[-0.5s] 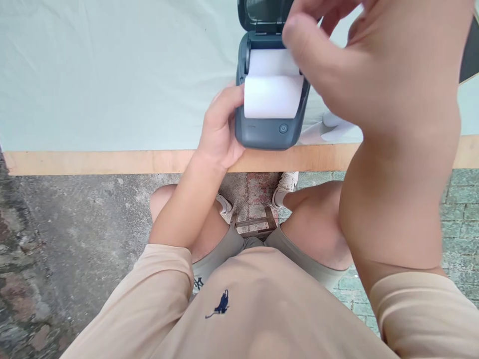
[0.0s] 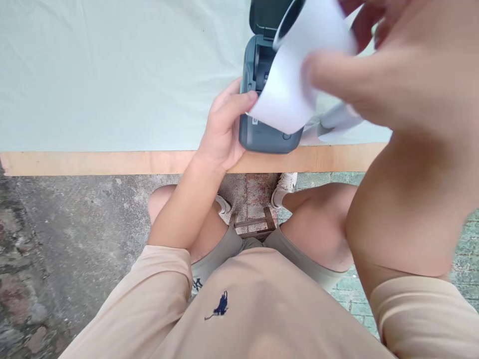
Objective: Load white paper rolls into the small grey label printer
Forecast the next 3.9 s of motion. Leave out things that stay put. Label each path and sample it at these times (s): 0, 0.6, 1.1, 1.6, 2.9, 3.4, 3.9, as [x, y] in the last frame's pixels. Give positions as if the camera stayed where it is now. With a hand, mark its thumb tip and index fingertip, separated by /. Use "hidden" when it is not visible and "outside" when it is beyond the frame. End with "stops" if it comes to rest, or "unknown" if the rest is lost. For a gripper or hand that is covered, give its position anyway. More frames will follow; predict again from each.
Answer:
small grey label printer: [268, 92] [274, 87] [279, 86] [272, 89] [278, 97] [274, 93] [272, 94]
white paper roll with wide black core: [313, 77] [366, 65] stops
white paper roll with narrow core: [337, 120] [337, 120] [314, 130] [276, 89] [269, 133] [267, 130] [271, 92]
left hand: [257, 86]/[266, 83] [241, 88]/[259, 80] [263, 88]/[272, 81] [249, 83]/[267, 85] [261, 91]/[269, 85] [235, 79]/[256, 80] [227, 74]/[262, 81]

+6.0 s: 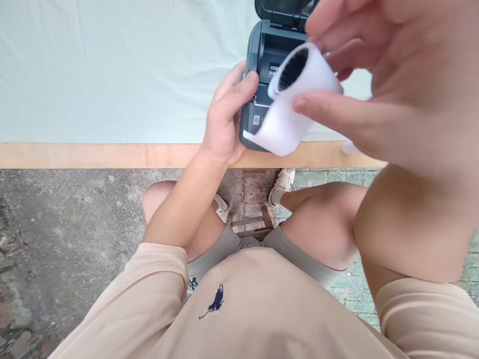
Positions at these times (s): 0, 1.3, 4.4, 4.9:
small grey label printer: [271, 75] [280, 79] [263, 70] [265, 73]
white paper roll with wide black core: [301, 92] [276, 120] [346, 58] [346, 58]
white paper roll with narrow core: [350, 148] [350, 148] hidden [407, 108]
left hand: [254, 73]/[280, 71] [254, 61]/[268, 60] [228, 55]/[260, 54] [231, 58]/[261, 55]
right hand: [318, 107]/[318, 43] outside/[314, 6] [353, 81]/[363, 6] [420, 126]/[420, 84]

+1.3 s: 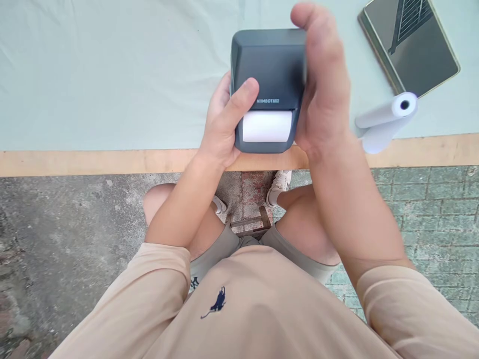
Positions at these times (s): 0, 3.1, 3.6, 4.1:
small grey label printer: [268, 90] [252, 82] [255, 83] [268, 84]
white paper roll with wide black core: [267, 126] [327, 70] stops
white paper roll with narrow core: [386, 116] hidden [387, 112] [290, 127]
left hand: [243, 75]/[257, 72] [220, 70]/[249, 67] [222, 72]/[250, 68] [249, 84]/[260, 78]
right hand: [321, 25]/[294, 27] [335, 89]/[340, 23] [400, 128]/[397, 90] [300, 147]/[291, 111]

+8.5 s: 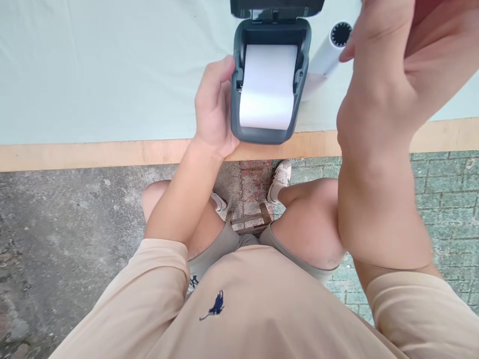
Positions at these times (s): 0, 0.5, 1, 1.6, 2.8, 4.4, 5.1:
small grey label printer: [269, 78] [276, 88] [270, 84] [257, 67] [270, 83] stops
white paper roll with wide black core: [328, 55] [328, 55] [328, 55] [328, 55] [328, 55] [297, 110] [295, 130]
white paper roll with narrow core: [268, 80] [274, 94] [299, 74] [408, 60] [419, 72] stops
left hand: [227, 55]/[258, 57] [247, 71]/[268, 69] [256, 77]/[273, 65] [223, 60]/[240, 66] [216, 62]/[253, 62] [248, 54]/[263, 73] [249, 53]/[270, 80]

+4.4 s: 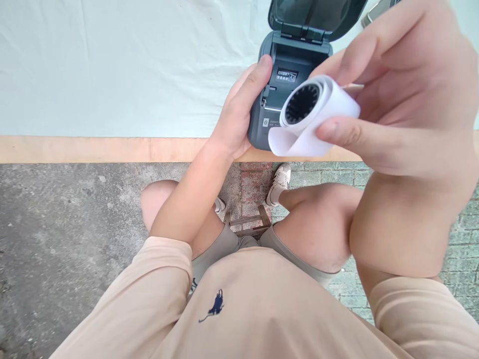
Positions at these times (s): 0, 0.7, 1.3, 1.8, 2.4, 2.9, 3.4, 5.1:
small grey label printer: [286, 85] [285, 85] [281, 86] [279, 86] [281, 86] [283, 84] [284, 84] [292, 55]
white paper roll with wide black core: [316, 114] [309, 133] [314, 86] [314, 92] [301, 79] [286, 90] [286, 87] [282, 99]
left hand: [267, 58]/[279, 77] [269, 57]/[288, 84] [272, 60]/[302, 60] [269, 55]/[291, 69] [271, 63]/[285, 78] [258, 52]/[287, 73] [273, 93]/[281, 53] [285, 46]/[293, 30]
right hand: [313, 134]/[318, 83] [319, 118]/[325, 88] [310, 112]/[308, 55] [307, 111]/[299, 69] [292, 96]/[293, 49] [315, 89]/[302, 84] [341, 69]/[337, 54] [303, 43]/[316, 2]

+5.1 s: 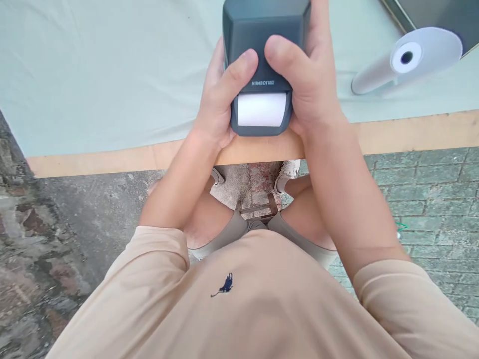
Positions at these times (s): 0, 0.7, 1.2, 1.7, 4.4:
small grey label printer: [264, 65] [224, 77] [228, 80] [231, 82] [232, 83]
white paper roll with wide black core: [262, 108] [237, 120] [234, 122] [235, 86] [296, 59]
left hand: [254, 59]/[258, 42] [186, 71]/[210, 57] [199, 87]/[205, 99] [202, 73]/[222, 64] [198, 69]/[225, 63]
right hand: [273, 52]/outside [238, 36]/[229, 9] [238, 98]/outside [255, 79]/[250, 57] unknown

